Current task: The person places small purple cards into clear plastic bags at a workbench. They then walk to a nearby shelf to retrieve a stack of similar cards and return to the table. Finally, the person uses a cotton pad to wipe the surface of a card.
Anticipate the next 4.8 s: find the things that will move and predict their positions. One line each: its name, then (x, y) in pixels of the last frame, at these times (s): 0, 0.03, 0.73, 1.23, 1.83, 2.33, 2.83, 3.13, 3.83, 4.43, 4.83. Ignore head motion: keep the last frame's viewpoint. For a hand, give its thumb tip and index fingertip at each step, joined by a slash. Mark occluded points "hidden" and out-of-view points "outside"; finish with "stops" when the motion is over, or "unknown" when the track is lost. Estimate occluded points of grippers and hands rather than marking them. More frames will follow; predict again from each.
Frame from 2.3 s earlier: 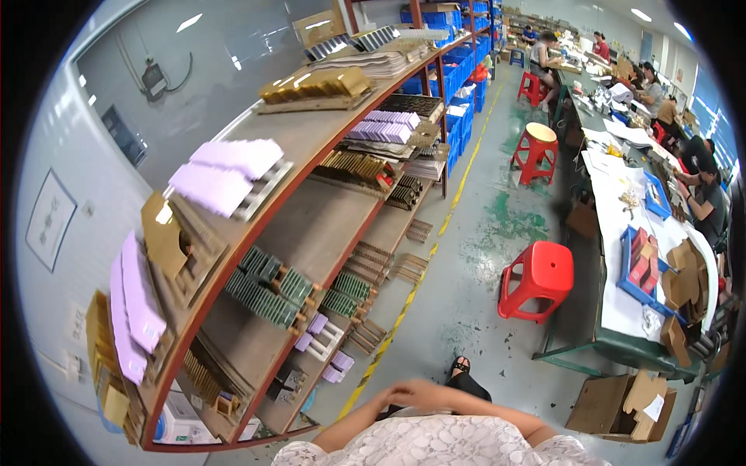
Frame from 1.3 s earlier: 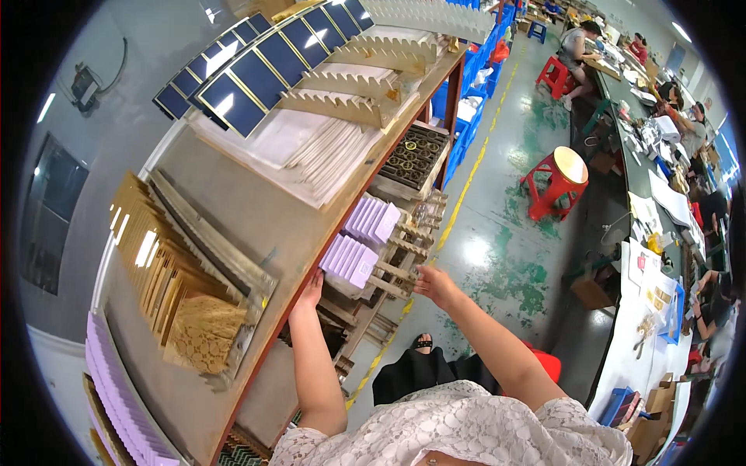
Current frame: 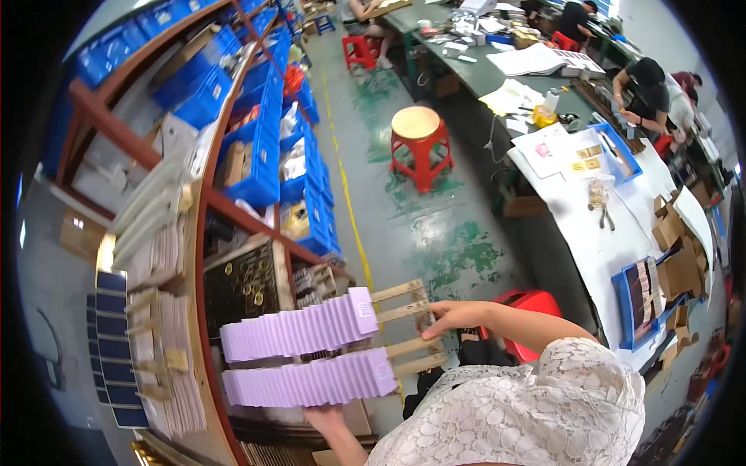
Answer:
wooden rack of purple cards: (326, 352) (338, 343) (440, 149) (473, 89) (492, 82) (498, 97) (523, 110) (511, 115) (506, 101) (504, 84) (504, 84)
red stool with round wooden seat: (418, 140) (418, 140) (418, 140) (418, 140) (418, 140) (418, 140) (411, 139) (416, 157) hidden hidden hidden
left hand: (294, 394)/(300, 379) (304, 387)/(311, 371) (398, 173)/(408, 166) (451, 87)/(461, 87) (473, 74)/(481, 78) (463, 74)/(472, 80) (410, 133)/(400, 123) (418, 149)/(415, 137) (441, 90)/(442, 94) (454, 68)/(454, 67) (459, 77)/(466, 82)
right hand: (422, 339)/(409, 327) (437, 331)/(424, 320) (515, 201)/(511, 196) (507, 134)/(508, 135) (507, 102)/(508, 106) (519, 114)/(521, 117) (530, 116)/(532, 118) (529, 117)/(530, 119) (527, 110)/(531, 116) (458, 67)/(466, 64) (461, 73)/(463, 75)

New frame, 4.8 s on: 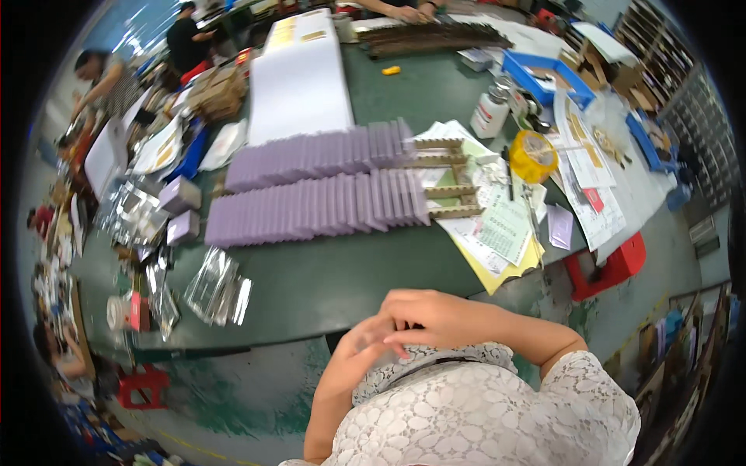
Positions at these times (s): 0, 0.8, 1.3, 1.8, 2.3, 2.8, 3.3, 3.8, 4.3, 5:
small clear plastic bag: (375, 338) (397, 230) (368, 246) (357, 253) (368, 253) (355, 259) (367, 257) (406, 218) (401, 220) (355, 237)
white cotton pad: (493, 169) (483, 162) (507, 89) (472, 139) (424, 235) (442, 195) (420, 238) (475, 242) (494, 238) (515, 93)
purple card with QR code: (420, 198) (422, 194) (423, 213) (417, 217) (428, 212) (416, 230) (425, 222) (416, 192) (411, 194) (247, 155)
left hand: (393, 343)/(398, 318) (404, 215)/(397, 222) (390, 227)/(398, 231) (384, 229)/(394, 230) (393, 231)/(404, 232) (379, 239)/(391, 239) (389, 239)/(400, 239) (410, 209)/(401, 199) (396, 214)/(385, 206) (231, 161)/(226, 166)
right hand: (396, 341)/(390, 331) (483, 166)/(494, 162) (499, 89)/(504, 85) (472, 140)/(474, 125) (445, 254)/(436, 235) (453, 217)/(447, 198) (436, 255)/(429, 242) (479, 248)/(483, 236) (496, 240)/(498, 229) (515, 86)/(521, 87)

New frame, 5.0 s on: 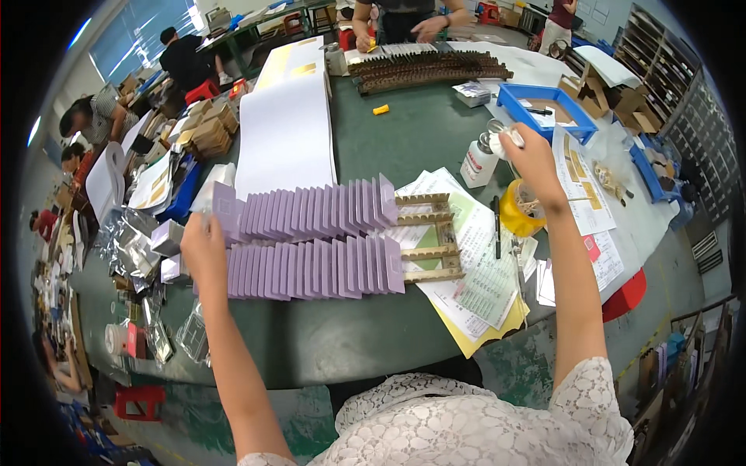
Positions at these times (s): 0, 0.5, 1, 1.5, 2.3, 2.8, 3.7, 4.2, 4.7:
small clear plastic bag: (321, 313) (287, 325) (313, 334) (305, 333) (297, 321) (394, 279) (229, 282) (251, 324) (303, 355)
white cotton pad: (505, 141) (496, 140) (388, 291) (395, 295) (401, 352) (481, 269) (474, 269) (406, 302) (375, 283)
purple card with QR code: (394, 264) (364, 291) (387, 307) (382, 302) (367, 290) (400, 248) (228, 274) stops
purple card with QR code: hidden hidden hidden hidden hidden hidden hidden (291, 286) (361, 323)
left hand: (211, 218)/(206, 221) (313, 309)/(321, 307) (340, 316)/(351, 313) (331, 314)/(344, 311) (317, 302)/(331, 303) (393, 276)/(384, 268) (232, 277)/(228, 286) (263, 305)/(273, 304) (325, 333)/(340, 327)
right hand: (504, 134)/(512, 133) (490, 130)/(500, 125) (394, 302)/(392, 287) (403, 312)/(398, 299) (411, 360)/(404, 350) (484, 269)/(488, 260) (483, 267)/(482, 259) (414, 310)/(411, 296) (381, 301)/(377, 289)

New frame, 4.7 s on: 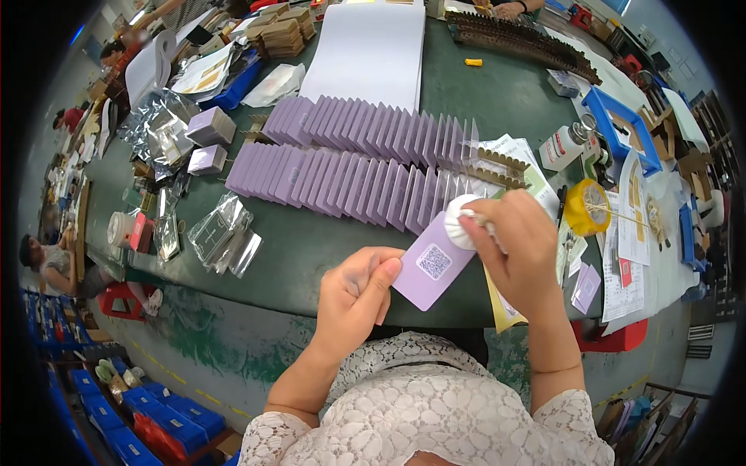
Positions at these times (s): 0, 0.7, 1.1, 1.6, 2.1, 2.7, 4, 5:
small clear plastic bag: (356, 280) (352, 268) (343, 245) (299, 241) (240, 204) (204, 179) (389, 287) (494, 295)
white cotton pad: (466, 221) (463, 231) (457, 300) (554, 230) (551, 239) stops
purple card with QR code: (434, 261) (425, 253) (411, 229) (355, 209) (230, 152) (222, 166) (241, 163) hidden
purple card with silver back: hidden hidden hidden hidden hidden (472, 212) (445, 270) (515, 298)
left hand: (392, 260)/(406, 259) (384, 254)/(398, 253) (371, 231)/(386, 237) (322, 216)/(333, 218) (221, 159)/(215, 158) (211, 178)/(206, 179) (419, 294)/(423, 261) (508, 309)/(509, 289)
right hand: (466, 243)/(473, 228) (465, 241)/(472, 228) (462, 307)/(464, 297) (553, 247)/(560, 236) (568, 244)/(575, 232) (482, 255)/(495, 189) (470, 292)/(480, 239) (552, 330)/(557, 319)

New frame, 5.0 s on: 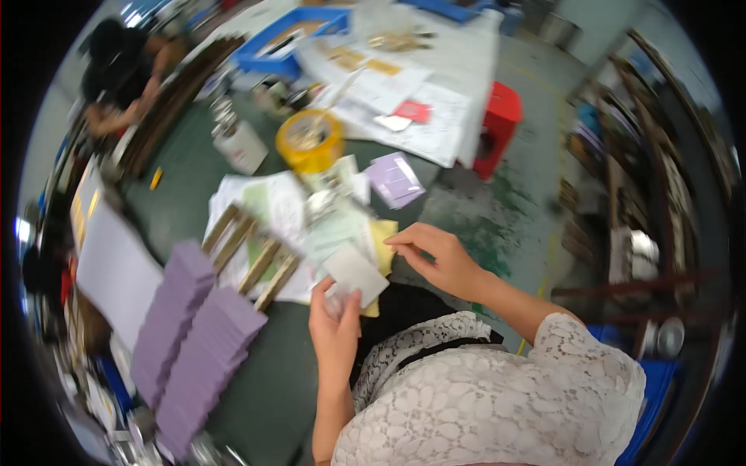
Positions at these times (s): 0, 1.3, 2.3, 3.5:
small clear plastic bag: (336, 303) hidden hidden (365, 297)
purple card with silver back: (354, 275) hidden hidden (369, 285)
left hand: (356, 295)/(340, 281) (272, 291)/(262, 276) (309, 318)/(309, 290) (400, 307)/(351, 258)
right hand: (404, 251)/(393, 243) (641, 338)/(642, 341) (639, 342)/(642, 344) (418, 267)/(400, 253)

